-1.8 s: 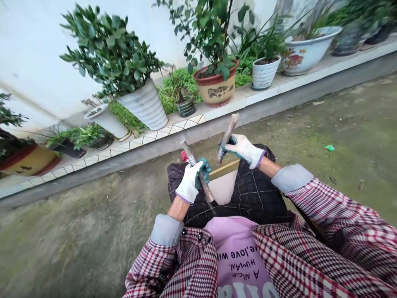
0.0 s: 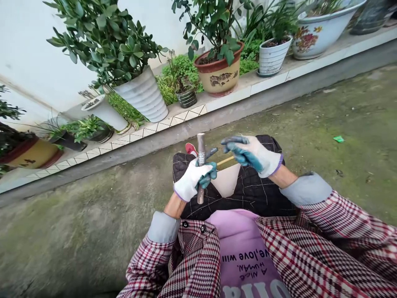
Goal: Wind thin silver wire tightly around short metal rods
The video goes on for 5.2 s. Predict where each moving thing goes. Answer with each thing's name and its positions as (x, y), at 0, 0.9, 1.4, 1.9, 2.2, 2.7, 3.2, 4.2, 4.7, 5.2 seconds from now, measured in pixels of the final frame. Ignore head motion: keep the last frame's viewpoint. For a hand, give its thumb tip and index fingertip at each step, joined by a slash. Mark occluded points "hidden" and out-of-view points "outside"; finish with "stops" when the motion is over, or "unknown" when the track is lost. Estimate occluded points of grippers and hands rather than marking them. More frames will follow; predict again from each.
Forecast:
short metal rod wound with silver wire: (201, 168) (215, 183) (204, 179) (197, 179) (194, 178) (222, 185) (208, 175) (197, 179) (206, 176) (196, 167)
left hand: (215, 167)/(217, 158) (230, 185)/(226, 171) (206, 166)/(211, 159) (205, 172)/(207, 165) (202, 168)/(206, 163) (226, 191)/(227, 180) (216, 178)/(216, 168) (215, 175)/(213, 169) (217, 178)/(217, 169) (208, 165)/(205, 158)
right hand: (227, 145)/(224, 144) (219, 179)/(218, 176) (214, 199)/(215, 194) (224, 172)/(222, 173) (228, 169)/(225, 173) (232, 169)/(229, 173) (227, 178)/(225, 180) (219, 169)/(221, 171) (221, 165)/(222, 168) (219, 166)/(217, 165)

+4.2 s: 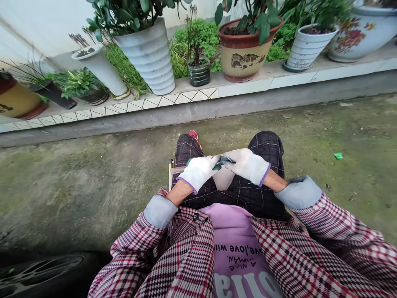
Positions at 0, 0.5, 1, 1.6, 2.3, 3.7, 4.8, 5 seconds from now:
short metal rod wound with silver wire: (197, 167) (208, 167) (200, 155) (209, 159) (211, 162) (207, 171) (217, 174) (209, 168)
left hand: (218, 167)/(216, 160) (221, 171)/(221, 162) (214, 155)/(212, 148) (220, 163)/(218, 152) (219, 166)/(223, 154) (219, 177)/(220, 175) (224, 179)/(228, 173) (221, 173)/(223, 172)
right hand: (224, 162)/(225, 164) (228, 159)/(227, 161) (226, 159)/(223, 157) (222, 161)/(218, 159) (215, 170)/(217, 177) (221, 170)/(220, 165) (231, 157)/(227, 158) (225, 165)/(223, 167)

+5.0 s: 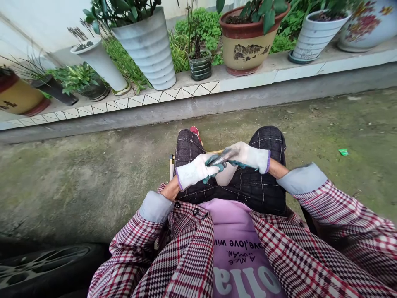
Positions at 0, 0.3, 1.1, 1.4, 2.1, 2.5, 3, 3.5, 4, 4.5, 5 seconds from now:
short metal rod wound with silver wire: (210, 163) (200, 166) (211, 170) (206, 156) (203, 157) (212, 158) (206, 156) (202, 158) (203, 141) (201, 144) (207, 154)
left hand: (221, 168)/(224, 167) (216, 168)/(214, 162) (219, 174)/(218, 169) (214, 160)/(213, 155) (211, 160)/(209, 156) (219, 166)/(221, 157) (213, 160)/(210, 156) (217, 158)/(211, 156) (211, 143)/(209, 144) (211, 144)/(208, 148) (212, 155)/(211, 156)
right hand: (226, 160)/(224, 163) (225, 161)/(224, 163) (226, 151)/(224, 154) (223, 162)/(224, 166) (220, 166)/(221, 170) (225, 145)/(225, 150) (218, 163)/(217, 166) (218, 148)/(220, 151) (218, 145)/(221, 151) (217, 154)/(218, 155) (222, 142)/(224, 147)

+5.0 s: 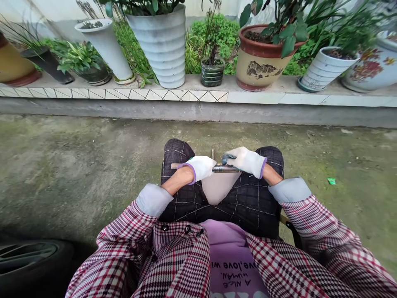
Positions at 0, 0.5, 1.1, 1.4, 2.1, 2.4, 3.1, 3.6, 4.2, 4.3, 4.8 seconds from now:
short metal rod wound with silver wire: (206, 168) (201, 154) (204, 161) (196, 161) (199, 157) (200, 165) (198, 161) (204, 155) (207, 165) (207, 160) (199, 163)
left hand: (212, 171)/(210, 171) (210, 157)/(207, 159) (211, 162)/(209, 160) (202, 160)/(202, 160) (207, 157)/(204, 157) (204, 167)/(205, 168) (204, 163)/(205, 163) (212, 156)/(210, 157) (211, 168)/(213, 167) (213, 164)/(214, 162) (204, 164)/(206, 165)
right hand: (224, 160)/(226, 164) (218, 163)/(218, 166) (223, 163)/(223, 166) (220, 167)/(221, 170) (217, 167)/(218, 171) (221, 165)/(220, 168) (225, 161)/(223, 162) (221, 164)/(221, 168) (230, 155)/(227, 158) (228, 159)/(225, 162) (222, 168)/(224, 170)

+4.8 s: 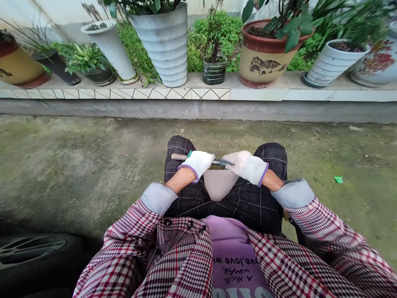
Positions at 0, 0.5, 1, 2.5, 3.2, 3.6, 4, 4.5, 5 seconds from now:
short metal rod wound with silver wire: (201, 160) (210, 160) (208, 146) (202, 148) (212, 154) (202, 157) (211, 152) (201, 159) (207, 149)
left hand: (207, 161)/(208, 161) (218, 164)/(215, 166) (219, 150)/(222, 144) (214, 147)/(212, 150) (219, 157)/(218, 155) (207, 156)/(207, 156) (221, 156)/(220, 156) (206, 161)/(207, 162) (217, 151)/(217, 152)
right hand: (225, 164)/(226, 166) (229, 159)/(225, 159) (226, 157)/(224, 159) (226, 163)/(225, 167) (231, 156)/(228, 159) (227, 160)/(225, 161) (232, 154)/(229, 156) (228, 161)/(228, 163) (230, 157)/(226, 160)

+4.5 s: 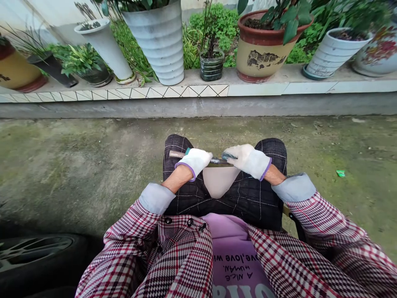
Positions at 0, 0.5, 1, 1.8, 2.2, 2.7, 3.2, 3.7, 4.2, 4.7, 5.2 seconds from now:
short metal rod wound with silver wire: (200, 157) (205, 147) (206, 162) (200, 157) (209, 151) (205, 160) (205, 149) (209, 162) (201, 149) (211, 160) (197, 147)
left hand: (204, 159)/(206, 160) (215, 149)/(215, 150) (210, 163)/(211, 163) (205, 158)/(207, 158) (216, 154)/(214, 155) (209, 160)/(210, 160) (211, 151)/(210, 152) (213, 164)/(214, 164) (206, 151)/(207, 150) (215, 163)/(216, 162) (203, 148)/(204, 145)
right hand: (226, 159)/(226, 160) (228, 155)/(225, 158) (228, 155)/(227, 157) (226, 159)/(223, 160) (230, 153)/(229, 157) (228, 156)/(226, 158) (225, 158)/(225, 162) (230, 153)/(227, 155) (223, 162)/(221, 164) (229, 154)/(226, 157) (221, 166)/(218, 168)

